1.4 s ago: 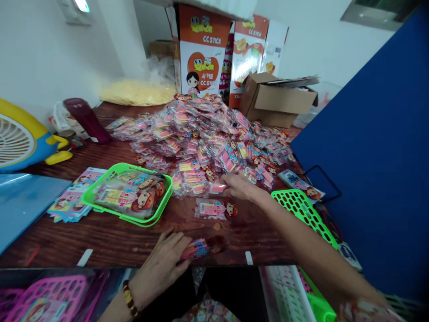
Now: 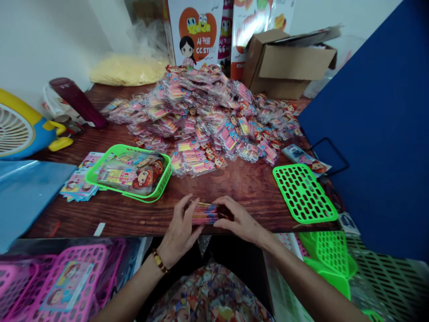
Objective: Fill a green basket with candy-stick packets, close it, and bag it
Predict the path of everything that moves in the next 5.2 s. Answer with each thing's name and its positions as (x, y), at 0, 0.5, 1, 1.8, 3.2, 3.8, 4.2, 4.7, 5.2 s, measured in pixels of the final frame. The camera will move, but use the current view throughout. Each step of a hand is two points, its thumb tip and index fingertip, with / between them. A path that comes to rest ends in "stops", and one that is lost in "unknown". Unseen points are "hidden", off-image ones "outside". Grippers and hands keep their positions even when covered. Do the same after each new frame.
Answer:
green plastic basket: (129, 174) (129, 174) (129, 174) (129, 174) (220, 203) (220, 202) (203, 201) (202, 198) hidden
stack of candy-stick packets: (208, 214) (210, 218) (207, 210) (249, 192) (223, 200) (226, 198) (209, 195) (211, 193) hidden
left hand: (199, 222)/(198, 201) (201, 221)/(203, 208) unknown
right hand: (217, 219)/(214, 205) (213, 231)/(206, 205) (219, 220)/(209, 207) (253, 202)/(257, 192) (228, 185)/(228, 172) (242, 192)/(233, 174) (226, 196)/(219, 182) (298, 192)/(299, 185) (323, 200)/(334, 197)

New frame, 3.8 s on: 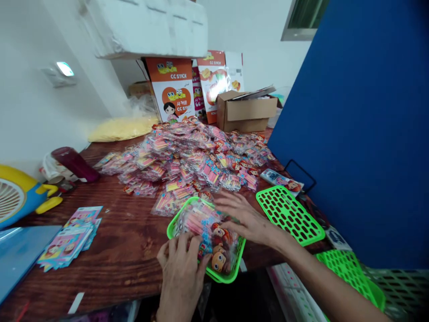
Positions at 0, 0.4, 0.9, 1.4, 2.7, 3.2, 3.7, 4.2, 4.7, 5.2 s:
green plastic basket: (207, 240) (190, 242) (190, 238) hidden (183, 244) (185, 242) (185, 244) (191, 241) (189, 240) (187, 244)
green perforated basket lid: (290, 214) (290, 214) (286, 213) (286, 211) (195, 223) (197, 223) (195, 236) (198, 237) (197, 235) (199, 217)
stack of candy-stick packets: (208, 234) (194, 234) (195, 232) hidden hidden hidden hidden hidden hidden (185, 239)
left hand: (204, 250)/(203, 237) (184, 251)/(184, 244) (194, 254)/(198, 245) unknown
right hand: (222, 225)/(214, 209) (210, 232)/(203, 219) (280, 215)/(280, 207) (306, 218)/(315, 214) (181, 252)/(171, 235) (178, 259)/(175, 242) (190, 257)/(198, 221) (191, 254)/(199, 219) (197, 246)/(204, 218) (207, 261)/(201, 227)

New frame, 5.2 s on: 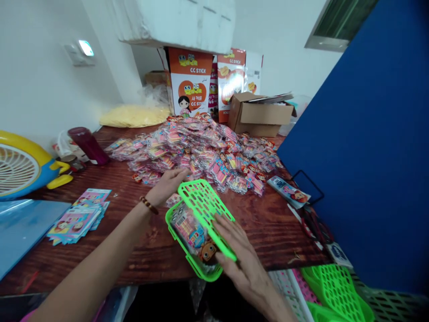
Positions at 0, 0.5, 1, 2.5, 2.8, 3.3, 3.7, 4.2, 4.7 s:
green plastic basket: (196, 240) (206, 241) (198, 241) (193, 244) (197, 244) (196, 245) (197, 243) (198, 241) (199, 238)
green perforated basket lid: (207, 215) (228, 209) (207, 220) (199, 235) (201, 235) (200, 237) (201, 235) (201, 233) (202, 231)
stack of candy-stick packets: (195, 234) (205, 236) (196, 240) hidden hidden hidden hidden hidden hidden
left hand: (192, 177)/(194, 183) (202, 208)/(206, 197) (173, 195)/(179, 190) (168, 215)/(171, 210) (158, 234)/(160, 226) (170, 248)/(168, 233) (172, 250)/(175, 235) (172, 237)/(160, 222) (166, 229)/(165, 216)
right hand: (215, 259)/(212, 225) (248, 219)/(238, 207) (219, 251)/(208, 232) (196, 291)/(184, 268) (196, 287)/(186, 267) (201, 286)/(187, 271) (199, 286)/(186, 273) (199, 289)/(186, 272) (202, 285)/(187, 276)

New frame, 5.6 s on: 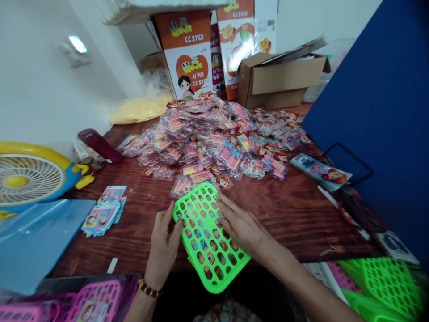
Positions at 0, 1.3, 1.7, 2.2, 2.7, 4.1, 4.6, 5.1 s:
green plastic basket: (212, 239) (209, 233) (212, 213) (215, 211) (215, 209) (224, 223) hidden hidden
green perforated basket lid: (212, 236) (210, 231) (214, 209) (216, 209) (215, 207) (224, 220) hidden hidden
left hand: (180, 220)/(175, 201) (186, 218)/(202, 207) (200, 226)/(202, 208) (211, 242)/(205, 214) (210, 241)/(205, 214) (208, 230)/(202, 203) (54, 243)/(50, 245) (7, 239)/(15, 245)
right hand: (221, 218)/(214, 203) (222, 202)/(219, 199) (228, 194)/(223, 188) (246, 255)/(234, 238) (247, 243)/(235, 234) (217, 239)/(209, 211) unknown

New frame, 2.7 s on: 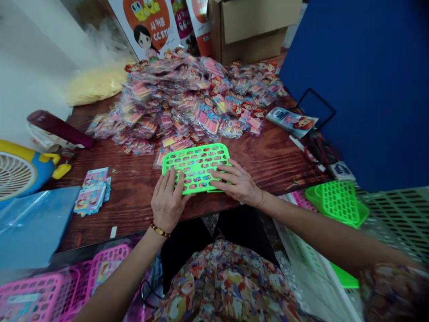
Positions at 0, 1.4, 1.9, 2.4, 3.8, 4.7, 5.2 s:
green plastic basket: (196, 172) (208, 182) hidden hidden (194, 190) stops
green perforated basket lid: (196, 169) (207, 180) hidden hidden (193, 186) stops
clear plastic bag: hidden hidden hidden outside (115, 191) (88, 127) (112, 128)
left hand: (193, 195)/(183, 174) (186, 184)/(179, 164) (50, 226)/(47, 229) outside/(9, 234) (131, 169)/(129, 163) (113, 157)/(115, 133) (87, 155)/(84, 123)
right hand: (222, 189)/(212, 185) (197, 192)/(186, 170) unknown

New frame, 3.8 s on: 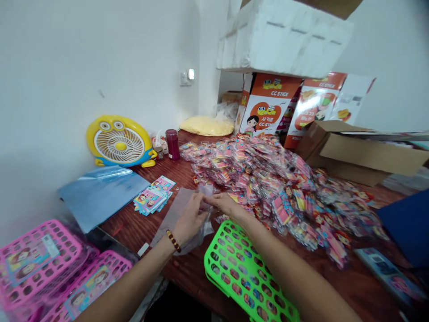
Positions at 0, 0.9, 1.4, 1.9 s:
clear plastic bag: (184, 219) (218, 172) (220, 174) (215, 183)
left hand: (206, 210)/(208, 203) (206, 195)/(219, 178) (199, 187)/(216, 167) (186, 194)/(205, 175)
right hand: (201, 196)/(211, 206) (242, 199)/(237, 195) (215, 207)/(210, 201) (213, 200)/(204, 189)

